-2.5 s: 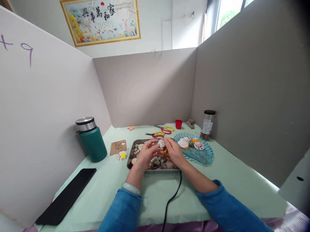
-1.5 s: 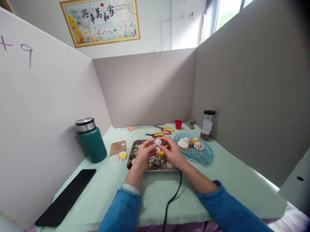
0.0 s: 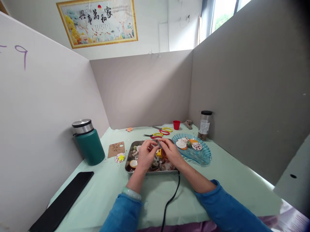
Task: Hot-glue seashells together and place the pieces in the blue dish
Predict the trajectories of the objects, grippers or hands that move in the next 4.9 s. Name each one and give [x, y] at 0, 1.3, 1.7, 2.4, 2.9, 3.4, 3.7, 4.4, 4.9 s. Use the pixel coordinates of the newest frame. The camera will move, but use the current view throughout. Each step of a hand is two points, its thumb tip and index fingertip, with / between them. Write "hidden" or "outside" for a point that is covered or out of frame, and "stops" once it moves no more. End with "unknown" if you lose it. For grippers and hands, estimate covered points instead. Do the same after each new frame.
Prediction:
small white and grey seashell piece: [158, 143] [158, 143] [161, 143] [167, 137] [165, 137] [161, 141] [160, 142] stops
left hand: [159, 146]/[158, 146] [157, 144]/[158, 145] [158, 146]/[160, 145] [161, 170]/[161, 168] [165, 162]/[165, 165] [158, 144]/[159, 143] [158, 144]/[158, 144] [158, 142]/[157, 139] [162, 144]/[160, 142]
right hand: [162, 142]/[158, 141] [161, 144]/[158, 140] [164, 142]/[161, 139] [168, 139]/[166, 134] [168, 138]/[165, 134] [161, 143]/[160, 139] [162, 144]/[160, 140] [163, 143]/[164, 140] [162, 146]/[162, 143]

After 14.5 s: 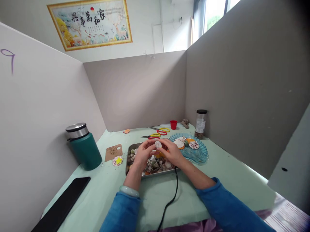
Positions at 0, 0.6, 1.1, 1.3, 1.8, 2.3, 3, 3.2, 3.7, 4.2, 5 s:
right hand: [158, 148]/[155, 141] [157, 149]/[155, 143] [157, 149]/[155, 142] [160, 146]/[156, 139] [161, 145]/[157, 140] [163, 144]/[161, 146] [162, 145]/[161, 147] [163, 144]/[162, 146] [161, 146]/[159, 144] stops

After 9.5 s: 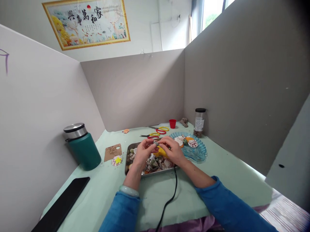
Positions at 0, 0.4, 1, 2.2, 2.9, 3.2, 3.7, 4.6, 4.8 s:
small white and grey seashell piece: [155, 144] [156, 144] [157, 143] [156, 144] [154, 142] [150, 141] [146, 139] stops
yellow hot glue gun: [161, 151] [161, 151] [161, 151] [161, 151] [161, 151] [159, 150] [168, 132] [159, 143] [159, 144]
left hand: [158, 144]/[155, 143] [158, 145]/[155, 143] [157, 144]/[155, 140] [157, 143]/[155, 145] [153, 143]/[152, 143] [150, 140]/[147, 141] [145, 138]/[143, 140] stops
right hand: [161, 144]/[158, 144] [160, 144]/[158, 146] [159, 146]/[157, 142] [160, 146]/[155, 140] [159, 145]/[156, 141] [162, 156]/[162, 150] [168, 133]/[166, 137] [158, 150]/[156, 151] [157, 151]/[156, 152]

